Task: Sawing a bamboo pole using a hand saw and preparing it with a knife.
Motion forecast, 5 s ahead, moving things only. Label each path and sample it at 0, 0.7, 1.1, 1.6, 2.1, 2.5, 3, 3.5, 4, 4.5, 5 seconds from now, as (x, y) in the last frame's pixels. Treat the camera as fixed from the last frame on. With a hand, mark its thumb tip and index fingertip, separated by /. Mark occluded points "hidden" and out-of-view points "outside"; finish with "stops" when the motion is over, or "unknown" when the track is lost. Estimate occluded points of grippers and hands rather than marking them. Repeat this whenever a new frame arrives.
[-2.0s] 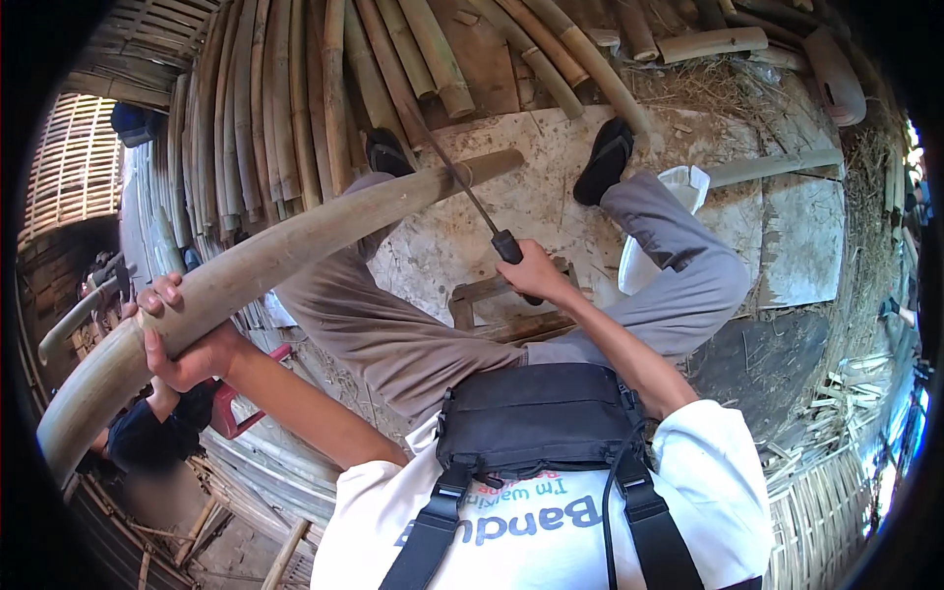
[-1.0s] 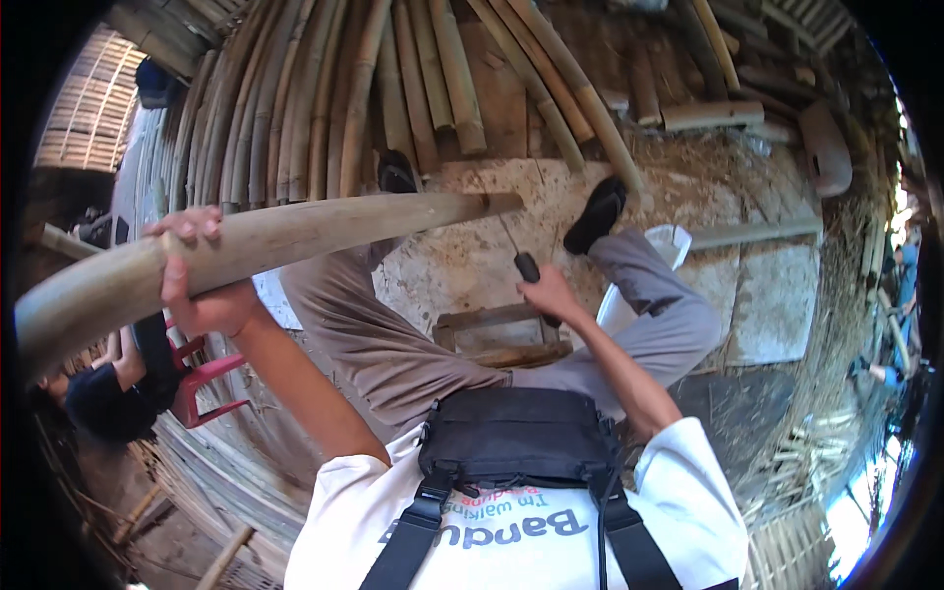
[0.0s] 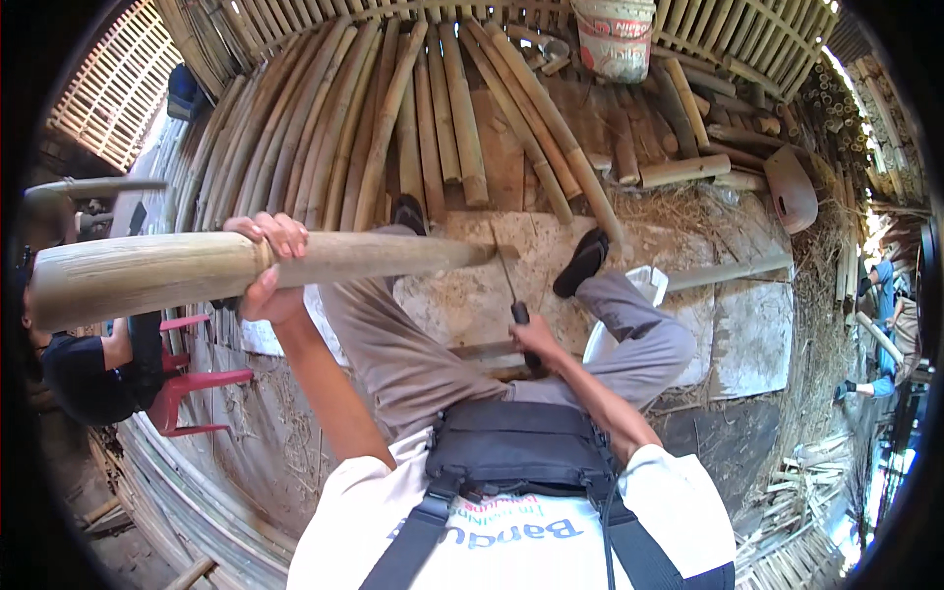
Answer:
long knife with black handle: (513, 295) (504, 293) (498, 289) (486, 297) (503, 281) (544, 284) (727, 315) (631, 425) (612, 441) (588, 444) hidden
gray-green bamboo pole: (317, 257) (333, 290) (317, 290) (312, 291) (332, 279) (338, 242) (338, 158) (375, 121) (375, 170) (405, 147) (418, 133)
left hand: (271, 282)/(256, 232) (243, 328)/(228, 291) (240, 324)/(228, 288) (230, 325)/(221, 287) (228, 300)/(220, 263) (263, 213)/(240, 203) (309, 94)/(283, 92) (220, 56)/(310, 3) (283, 89)/(349, 67) (453, 133)/(419, 96) (458, 138)/(433, 135)
right hand: (511, 328)/(517, 334) (508, 325)/(516, 331) (502, 321)/(510, 326) (495, 328)/(502, 334) (506, 309)/(511, 316) (549, 308)/(564, 314) (719, 339)/(724, 352) (627, 436)/(628, 445) (603, 452)/(604, 459) (577, 454)/(578, 459) (569, 454)/(576, 456)

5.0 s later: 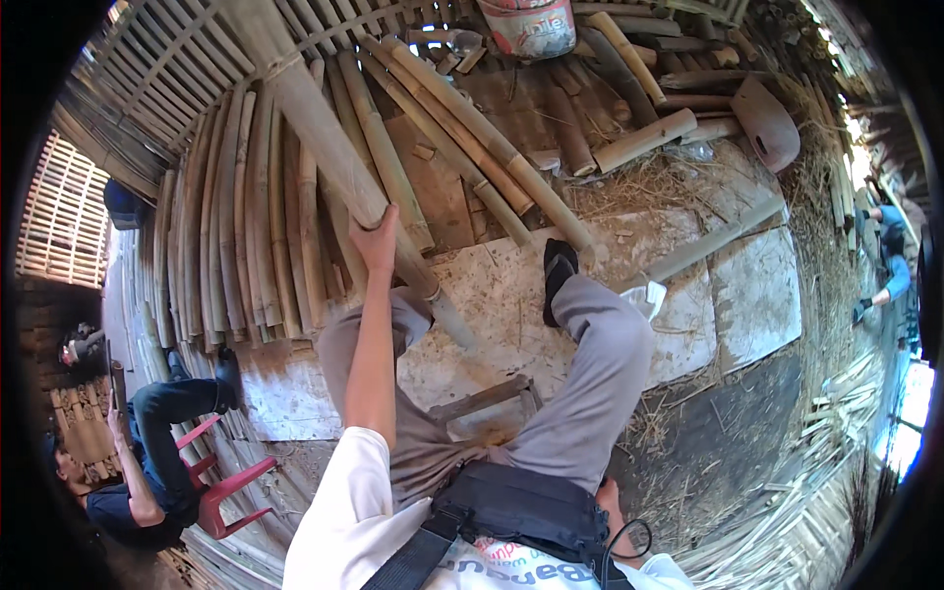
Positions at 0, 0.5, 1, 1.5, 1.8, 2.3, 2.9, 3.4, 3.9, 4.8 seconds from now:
gray-green bamboo pole: (361, 192) (444, 125) (452, 146) (442, 219) stops
cracked yellow-tan bamboo pole: (460, 140) (460, 140) (460, 140) (460, 140) (488, 140) (472, 128) (359, 202) (358, 281) (408, 420) (387, 435)
left hand: (395, 203)/(370, 202) (458, 132)/(429, 134) (455, 144)/(432, 149) (526, 175)/(516, 178) (546, 207)/(511, 201) (523, 192)/(503, 189) (379, 362)/(395, 338) (375, 545)/(386, 509) (385, 578)/(402, 527) (375, 533)/(351, 484)
right hand: (591, 480)/(599, 478) (596, 454)/(602, 458) (594, 447)/(597, 454) (598, 440)/(601, 448) (603, 439)/(606, 447) (605, 439)/(606, 446) (610, 439)/(610, 444) (618, 444)/(616, 446) (615, 449)/(614, 455) (625, 451)/(623, 458)

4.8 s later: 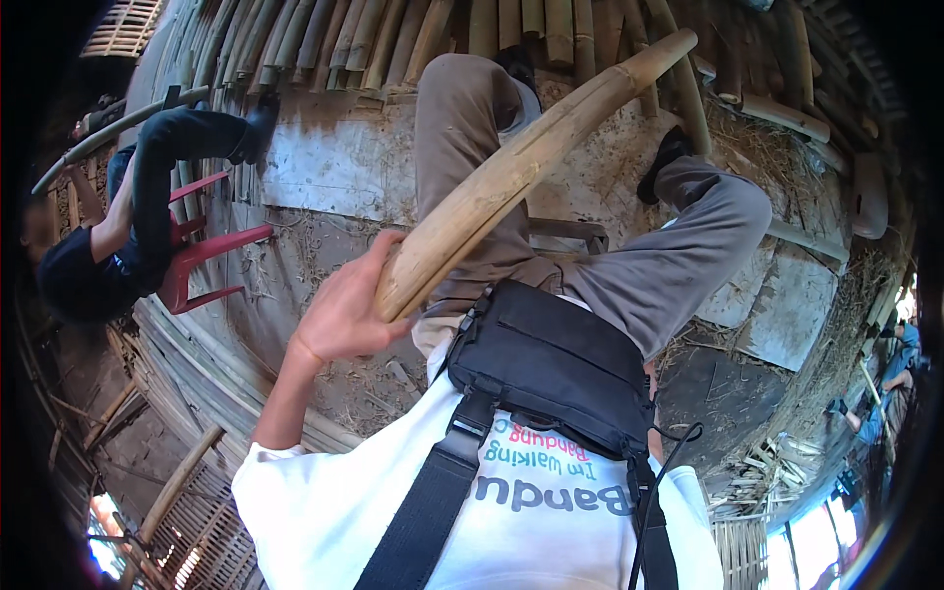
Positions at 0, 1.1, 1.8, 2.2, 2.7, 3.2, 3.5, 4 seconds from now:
long knife with black handle: hidden (662, 341) (787, 310) (664, 206) (635, 199) (634, 179) (631, 188) (637, 176)
cracked yellow-tan bamboo pole: (509, 177) (623, 103) (472, 58) (396, 94) (400, 56) (419, 47) (429, 45) (444, 35)
left hand: (411, 324)/(404, 242) (478, 183)/(362, 72) unknown
right hand: (649, 344)/(643, 351) (659, 333)/(655, 340) (755, 342)/(740, 347) (668, 263)/(652, 289) (640, 249)/(628, 273) (635, 227)/(622, 253) (629, 219)/(615, 244) (638, 206)/(625, 237)

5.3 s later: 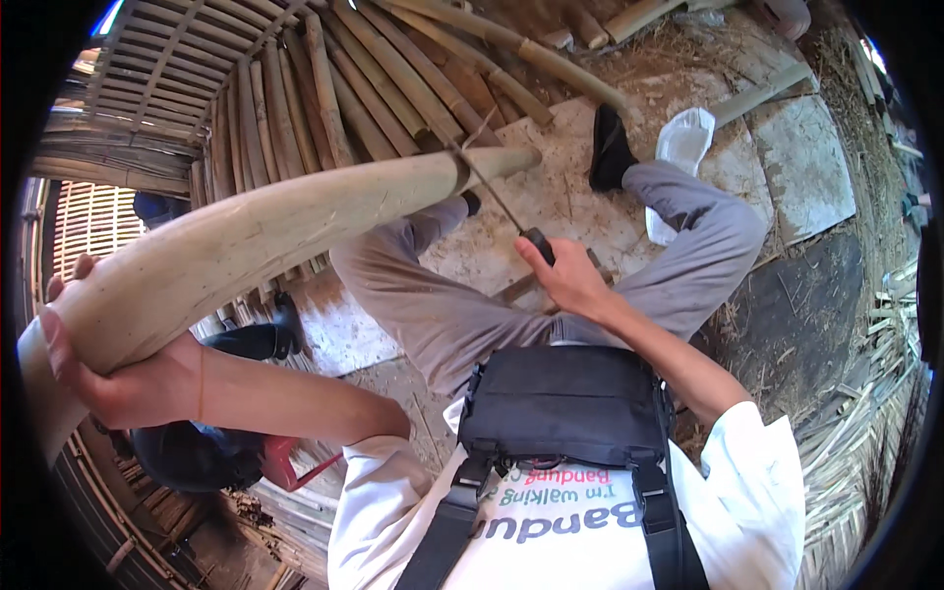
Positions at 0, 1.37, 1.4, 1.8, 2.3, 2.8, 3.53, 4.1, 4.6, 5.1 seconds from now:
long knife with black handle: (504, 208) (548, 196) (549, 192) (561, 204) (530, 203) (483, 218) (496, 216) (500, 220) (438, 232) (455, 207)
cracked yellow-tan bamboo pole: (280, 224) (275, 142) (274, 129) (287, 81) (276, 163) (274, 252) (285, 243) (276, 226) (265, 237) (285, 222)
right hand: (517, 241)/(544, 268) (563, 241)/(575, 244) (567, 241)/(580, 245) (569, 246)/(585, 255) (546, 263)/(563, 272) (513, 280)/(527, 283) (513, 277)/(520, 273) (517, 273)/(526, 271) (483, 283)/(484, 273) (493, 264)/(501, 264)

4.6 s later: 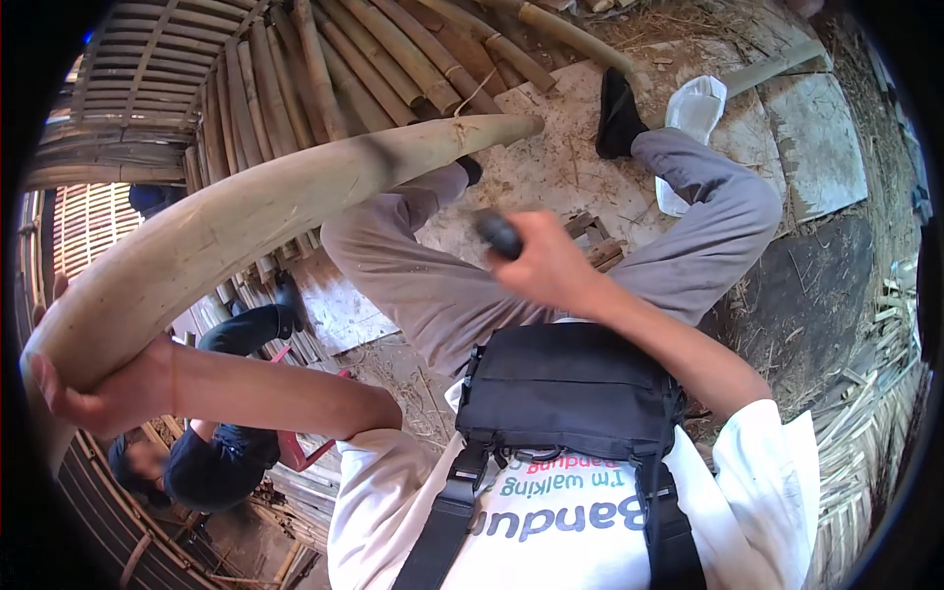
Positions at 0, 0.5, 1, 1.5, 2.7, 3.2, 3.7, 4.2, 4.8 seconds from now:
long knife with black handle: (450, 202) (469, 176) (451, 187) (427, 183) (394, 214) (389, 202) (498, 185) (448, 213) (519, 189)
cracked yellow-tan bamboo pole: (265, 209) (285, 193) (290, 214) (282, 222) (310, 229) (305, 235) (314, 226) (330, 243) (336, 230)
left hand: (56, 355)/(52, 318) (58, 324)/(56, 282) (80, 336)/(84, 313) (87, 320)/(96, 308) (107, 416)/(83, 367) (107, 419)/(78, 368) (121, 437)/(69, 365) (111, 408)/(104, 368) (117, 381)/(112, 353)
right hand: (496, 257)/(498, 246) (507, 237)/(516, 238) (495, 248)/(510, 247) (486, 240)/(495, 235) (476, 276)/(482, 266) (462, 264)/(472, 256) (529, 240)/(543, 246) (488, 266)/(515, 271) (528, 209)/(545, 249)

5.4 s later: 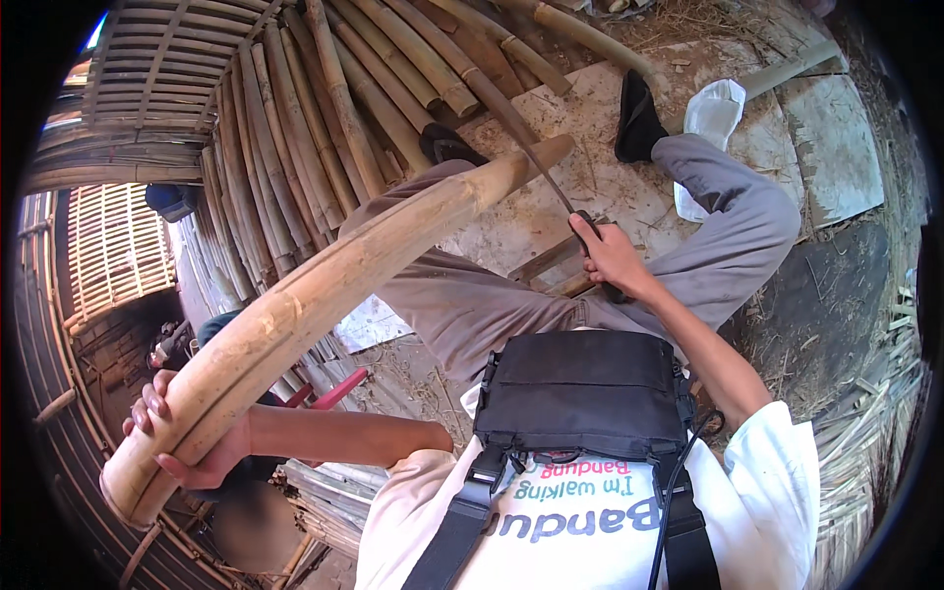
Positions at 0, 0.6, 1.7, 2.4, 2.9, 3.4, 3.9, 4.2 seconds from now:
long knife with black handle: (561, 198) (593, 88) (605, 44) hidden hidden hidden (513, 91) (546, 220)
cracked yellow-tan bamboo pole: (351, 273) (347, 239) (458, 262) outside outside (259, 105) (274, 311) (235, 249)
left hand: (168, 463)/(131, 426) outside/(216, 581) (291, 503)/(269, 490) (265, 255)/(276, 239) (516, 126)/(536, 123) (124, 229)/(123, 114) (85, 431)/(52, 355) unknown
right hand: (575, 220)/(591, 257) (574, 135)/(577, 164) (676, 56)/(622, 69) unknown

